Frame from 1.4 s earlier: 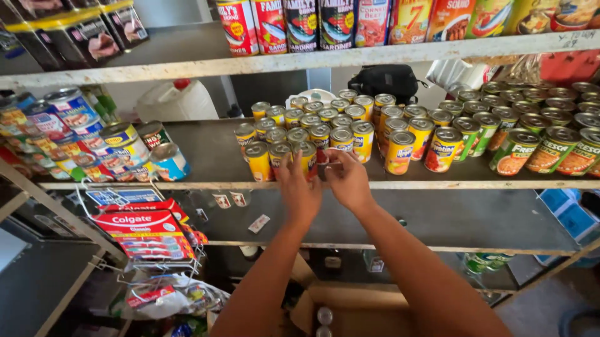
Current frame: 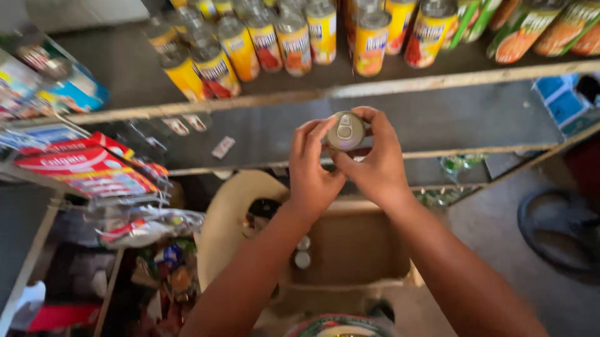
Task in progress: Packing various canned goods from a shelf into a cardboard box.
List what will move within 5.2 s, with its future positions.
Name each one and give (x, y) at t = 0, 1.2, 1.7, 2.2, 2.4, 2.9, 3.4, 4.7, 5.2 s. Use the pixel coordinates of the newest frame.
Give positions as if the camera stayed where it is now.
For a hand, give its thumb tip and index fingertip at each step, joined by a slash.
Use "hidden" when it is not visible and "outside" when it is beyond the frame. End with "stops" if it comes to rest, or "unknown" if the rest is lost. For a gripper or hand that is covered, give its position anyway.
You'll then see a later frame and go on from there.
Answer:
yellow Argentina can: (346, 132) (332, 250) (326, 252) (325, 248) (324, 253) (320, 265) (316, 277) stops
yellow and orange can: (370, 43) (370, 43) (370, 43) (370, 43) (370, 43) (370, 43) (370, 43) (395, 45) (417, 62)
left hand: (345, 156)/(334, 118) (311, 249)/(310, 243) (319, 248)/(312, 239) (323, 247)/(314, 232) (318, 251)/(317, 243) (329, 245)/(329, 241) (354, 190)/(355, 187) (392, 59)/(372, 24) (418, 84)/(391, 41)
right hand: (335, 154)/(355, 115) (335, 261)/(336, 240) (325, 259)/(320, 249) (326, 255)/(321, 246) (325, 259)/(321, 255) (333, 245)/(331, 240) (361, 193)/(354, 183) (385, 63)/(403, 36) (394, 88)/(433, 30)

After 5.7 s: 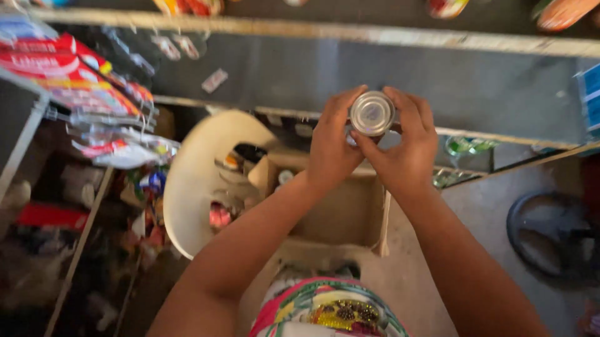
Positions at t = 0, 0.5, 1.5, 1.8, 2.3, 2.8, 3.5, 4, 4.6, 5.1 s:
yellow and orange can: (372, 113) (330, 187) (329, 198) (326, 202) (309, 178) (310, 174) (302, 195) stops
yellow and red Argentina can: (448, 7) (448, 7) (448, 7) (448, 7) (448, 7) (448, 7) (448, 7) (448, 7) outside (483, 3)
left hand: (379, 132)/(362, 87) (321, 199)/(323, 171) (322, 204)/(322, 189) (320, 208)/(319, 195) (302, 191)/(299, 177) (306, 183)/(303, 171) (328, 175)/(333, 166) (407, 97)/(417, 81) (460, 14)/outside (464, 22)/outside
right hand: (355, 131)/(387, 88) (327, 198)/(336, 171) (328, 204)/(332, 189) (326, 207)/(331, 193) (306, 183)/(310, 167) (309, 180)/(313, 164) (335, 176)/(336, 171) (418, 95)/(419, 92) (464, 17)/outside (459, 14)/outside

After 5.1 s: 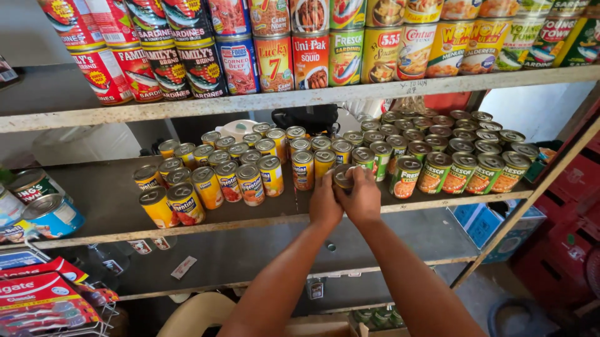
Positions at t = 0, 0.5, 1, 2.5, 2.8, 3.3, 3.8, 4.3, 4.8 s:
yellow and red Argentina can: (343, 180) (348, 197) (332, 275) outside outside outside stops
left hand: (341, 188)/(331, 169) (349, 212)/(333, 183) (331, 296)/(315, 263) (275, 336)/(275, 335) outside/(277, 336) outside/(284, 327) (268, 264)/(265, 246) (252, 196)/(245, 176) (256, 200)/(242, 184)
right hand: (335, 186)/(350, 177) (336, 208)/(358, 184) (321, 290)/(335, 253) outside/(295, 321) outside/(298, 327) outside/(293, 329) (278, 262)/(273, 254) (263, 202)/(266, 174) (262, 199)/(269, 177)

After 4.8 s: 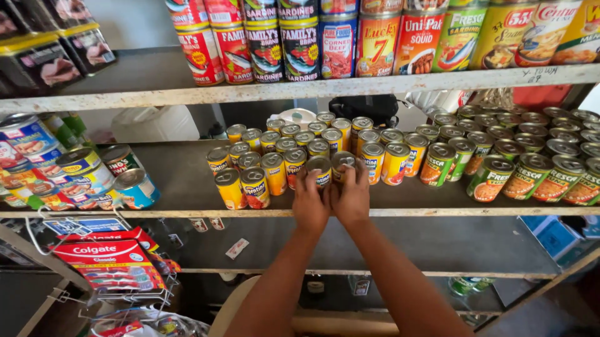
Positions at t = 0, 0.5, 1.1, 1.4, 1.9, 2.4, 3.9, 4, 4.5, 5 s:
yellow and orange Argentina can: (319, 174) (321, 179) (343, 263) (351, 321) outside outside outside stops
yellow Argentina can: (343, 167) (351, 177) (377, 268) (379, 320) outside outside outside stops
left hand: (328, 186)/(317, 170) (335, 188)/(315, 178) (353, 276)/(339, 239) (361, 325)/(345, 293) outside outside/(324, 328) (346, 278)/(347, 273) (340, 262)/(340, 254) (312, 186)/(296, 160) (311, 190)/(301, 175)
right hand: (334, 186)/(343, 165) (342, 188)/(356, 174) (366, 277)/(382, 245) (370, 324)/(378, 294) outside outside/(349, 333) (352, 285)/(352, 277) (347, 265)/(349, 261) (326, 191)/(332, 163) (318, 180)/(323, 154)

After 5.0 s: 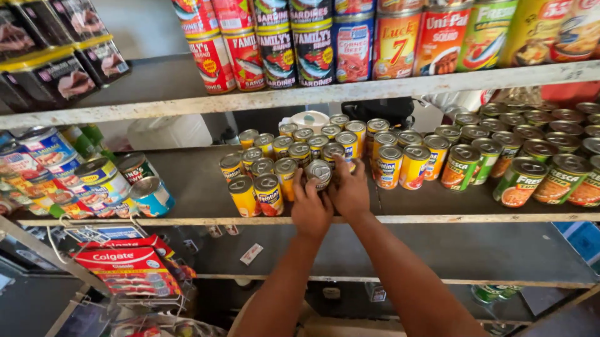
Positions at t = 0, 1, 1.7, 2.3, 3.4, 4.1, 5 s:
yellow and red Argentina can: (318, 174) (345, 232) outside outside hidden outside outside
yellow Argentina can: (334, 157) (380, 224) outside outside outside stops
yellow and red can: (413, 167) (413, 167) (413, 167) (413, 167) (413, 167) (413, 167) (430, 163)
left hand: (324, 193)/(314, 178) (358, 242)/(335, 202) outside outside outside (415, 278)/(410, 258) (413, 190)/(405, 154)
right hand: (332, 182)/(336, 155) (369, 233)/(385, 197) outside outside outside (412, 272)/(412, 262) (414, 189)/(435, 154)

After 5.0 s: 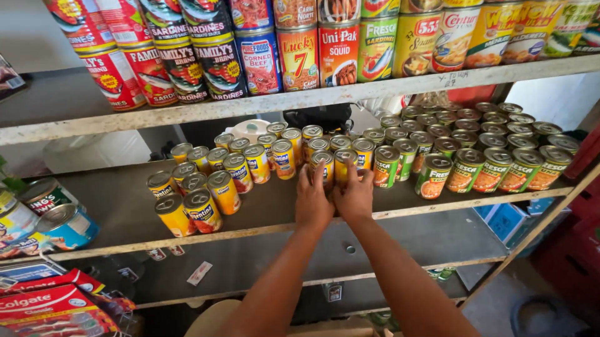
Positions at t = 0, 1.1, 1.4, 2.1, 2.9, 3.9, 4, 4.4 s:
yellow and orange Argentina can: (322, 168) (312, 243) (307, 326) outside outside outside outside hidden
yellow and red can: (345, 167) (344, 242) (334, 330) outside outside outside outside hidden
left hand: (332, 192)/(321, 161) (325, 254)/(302, 223) outside/(301, 302) outside outside outside/(329, 334) (335, 333)/(336, 312) (342, 244)/(344, 224)
right hand: (336, 190)/(349, 159) (335, 253)/(346, 220) outside/(332, 311) outside outside outside (338, 323)/(335, 319) (347, 234)/(347, 229)

